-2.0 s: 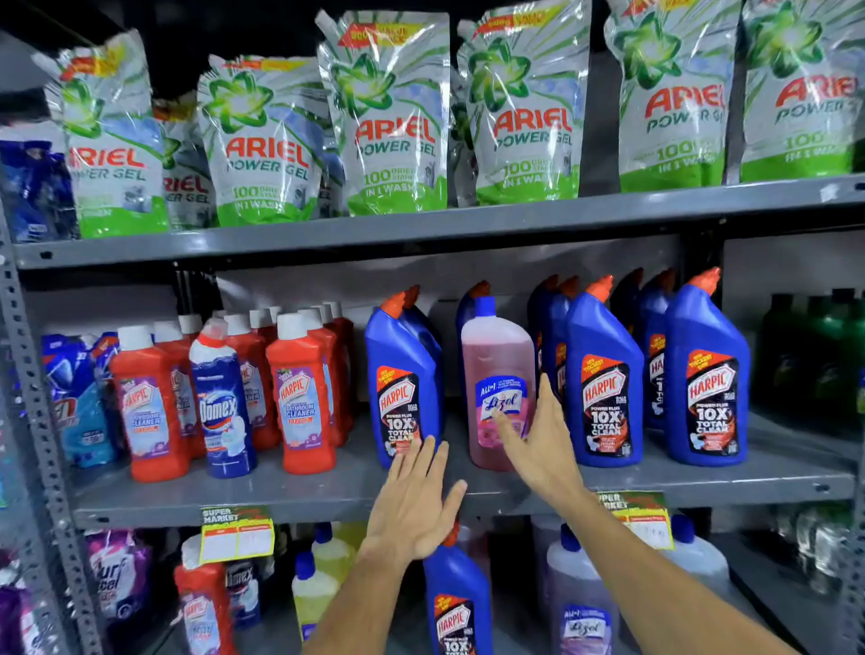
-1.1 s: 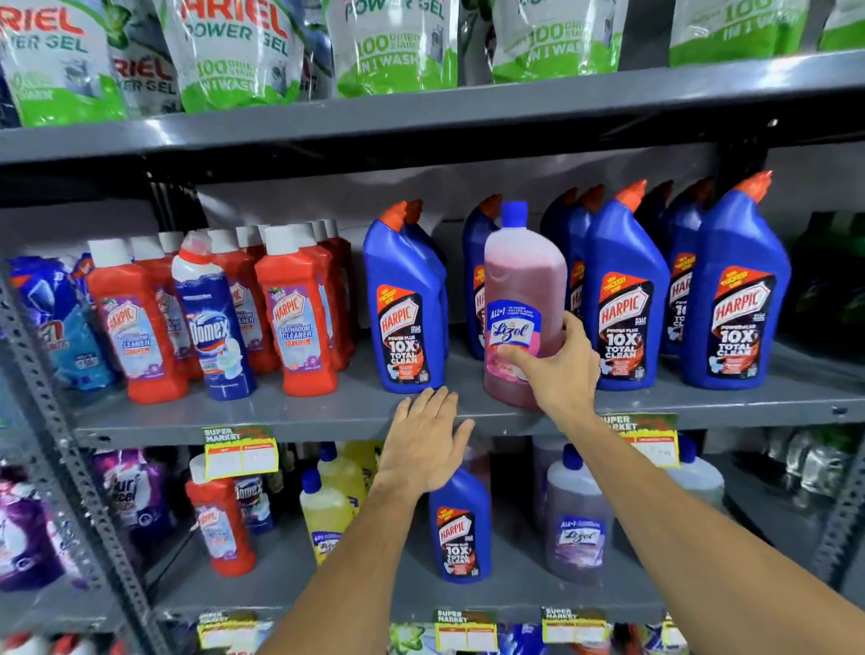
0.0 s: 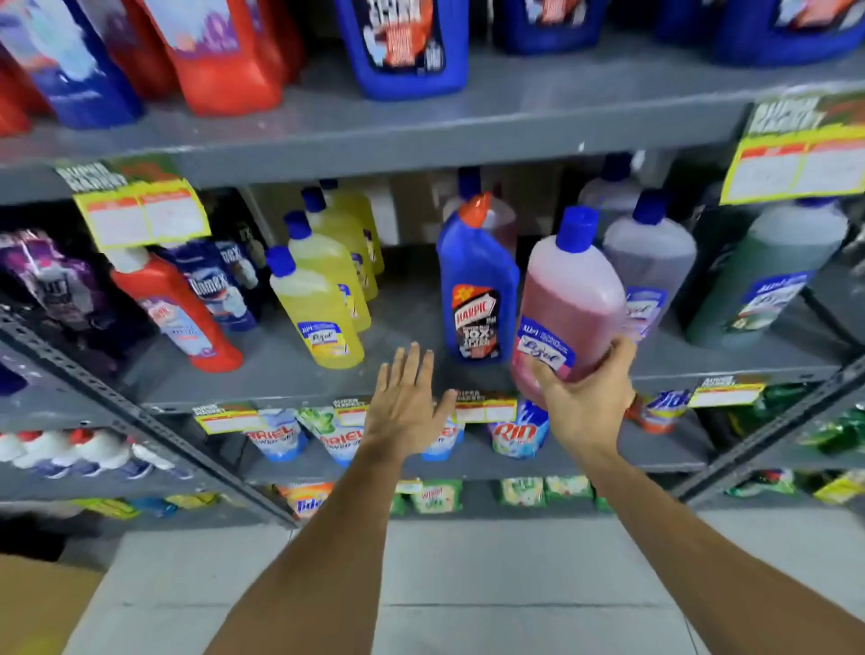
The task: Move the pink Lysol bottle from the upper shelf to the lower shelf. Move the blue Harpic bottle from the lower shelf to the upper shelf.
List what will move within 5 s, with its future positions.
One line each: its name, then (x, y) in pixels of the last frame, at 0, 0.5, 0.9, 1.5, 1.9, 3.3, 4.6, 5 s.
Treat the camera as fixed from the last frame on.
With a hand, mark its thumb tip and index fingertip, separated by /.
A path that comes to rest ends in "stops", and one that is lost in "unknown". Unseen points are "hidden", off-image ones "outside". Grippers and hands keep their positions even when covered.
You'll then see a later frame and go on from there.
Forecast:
pink Lizol (Lysol) bottle: (568, 311) (556, 290) (553, 280) stops
blue Harpic bottle: (477, 288) (477, 288) (477, 288) (477, 288) (468, 295) outside outside outside
left hand: (451, 389)/(425, 348) (434, 386)/(418, 355) (434, 385)/(419, 354) (434, 386)/(418, 355) (435, 385)/(419, 355) (443, 127)/(385, 74) (442, 119)/(396, 86) (441, 120)/(395, 88)
right hand: (528, 360)/(591, 334) (526, 342)/(574, 317) (528, 343)/(565, 323) (455, 306)/(492, 230) (465, 335)/(492, 265) outside (578, 55)/outside (575, 52)/outside

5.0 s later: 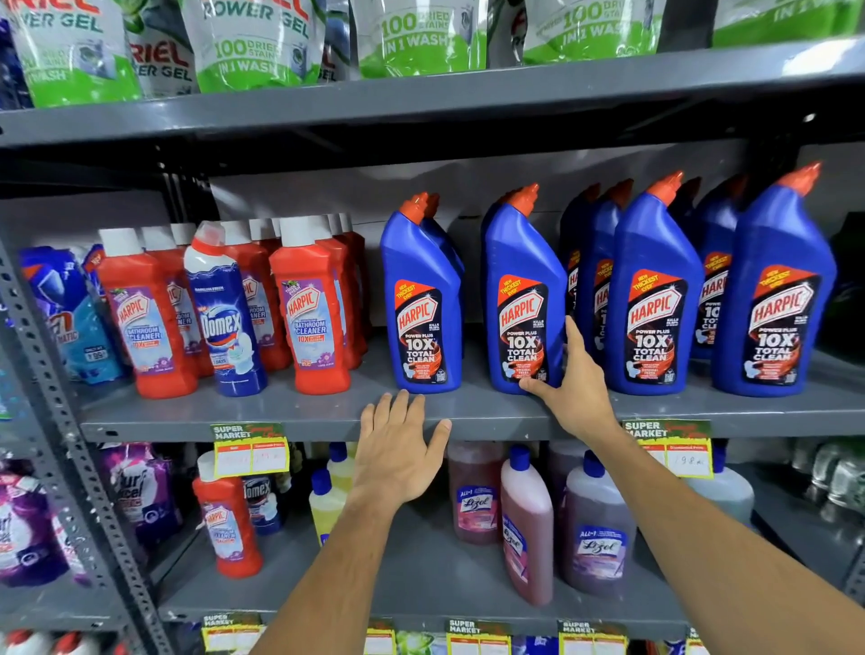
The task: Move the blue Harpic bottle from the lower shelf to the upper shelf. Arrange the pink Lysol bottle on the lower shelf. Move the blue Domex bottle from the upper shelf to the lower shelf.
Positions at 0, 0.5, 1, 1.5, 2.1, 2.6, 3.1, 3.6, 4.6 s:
pink Lizol (Lysol) bottle: (527, 529) (527, 529) (527, 509) (508, 515) (485, 511) (487, 512) (479, 540) stops
blue Harpic bottle: (524, 297) (527, 369) stops
blue Domex bottle: (223, 315) (223, 315) (223, 315) (223, 315) (223, 315) (223, 315) (223, 315) (223, 315) (283, 305)
left hand: (442, 418)/(418, 391) (449, 470)/(422, 417) (444, 597)/(425, 551) (434, 613)/(413, 576) (433, 612)/(414, 572) (434, 613)/(414, 573) (428, 603)/(409, 559) (262, 503)/(225, 462) (161, 425)/(162, 400)
right hand: (519, 383)/(568, 318) (523, 429)/(574, 381) (503, 575)/(549, 534) (503, 594)/(521, 552) (479, 584)/(501, 544) (481, 582)/(500, 546) (481, 590)/(512, 542) (342, 481)/(359, 435) (215, 369)/(256, 320)

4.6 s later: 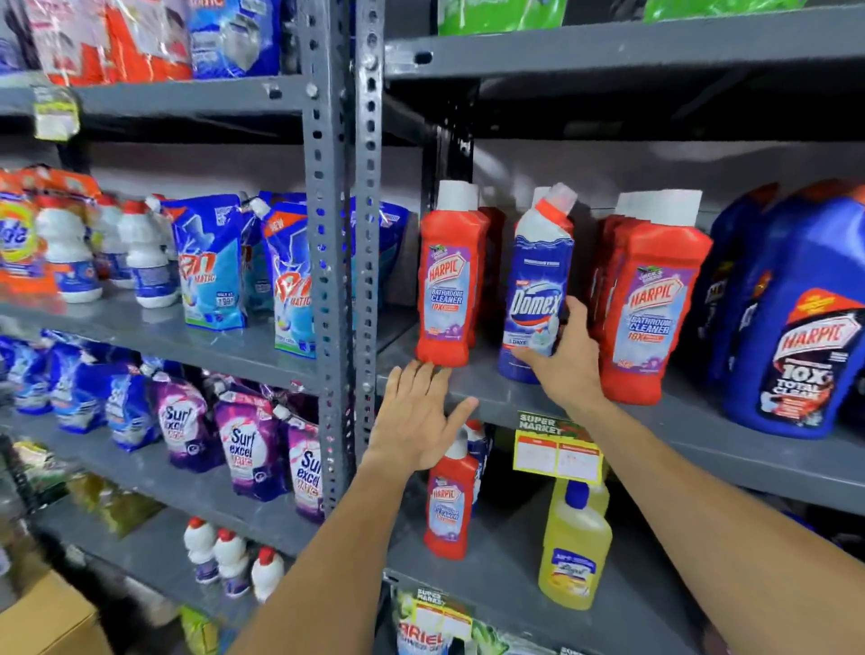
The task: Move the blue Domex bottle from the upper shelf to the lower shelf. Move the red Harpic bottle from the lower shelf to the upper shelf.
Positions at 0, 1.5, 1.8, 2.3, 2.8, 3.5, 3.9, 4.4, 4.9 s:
blue Domex bottle: (537, 288) (508, 505) (508, 487) (508, 495) stops
red Harpic bottle: (450, 500) (450, 500) (450, 500) (450, 500) (454, 489) (491, 477) (543, 259) (538, 297) (535, 293)
left hand: (469, 399)/(445, 369) (425, 579)/(409, 538) (425, 579)/(409, 537) (426, 579)/(409, 538) (425, 579)/(410, 538) (427, 539)/(396, 485) (461, 389)/(430, 339) (458, 392)/(434, 362) (458, 392)/(433, 363)
right hand: (513, 349)/(559, 303) (492, 560)/(523, 520) (497, 536)/(529, 506) (454, 568)/(483, 540) (440, 543)/(462, 518) (467, 552)/(491, 486) (514, 350)/(551, 285) (522, 353)/(554, 309) (520, 385)/(557, 320)

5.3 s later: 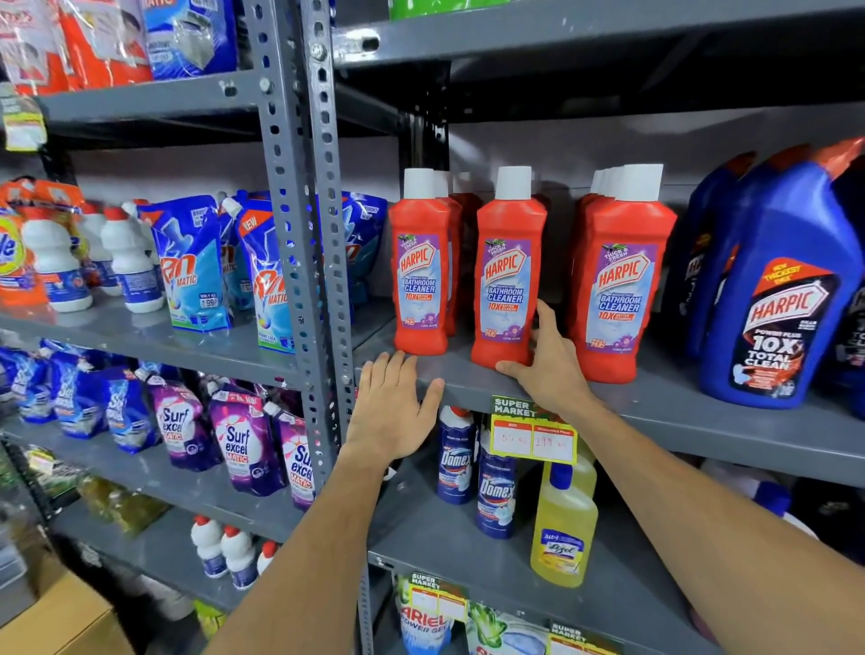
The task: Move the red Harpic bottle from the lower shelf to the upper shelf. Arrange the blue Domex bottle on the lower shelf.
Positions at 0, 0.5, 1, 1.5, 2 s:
blue Domex bottle: (496, 483) (496, 483) (496, 483) (504, 471) (473, 475)
left hand: (434, 381)/(411, 353) (433, 392)/(404, 347) (423, 529)/(397, 479) (423, 562)/(399, 522) (423, 562)/(399, 524)
right hand: (495, 367)/(531, 302) (492, 357)/(546, 294) (452, 482)/(461, 446) (481, 521)/(524, 490) (452, 527)/(477, 508)

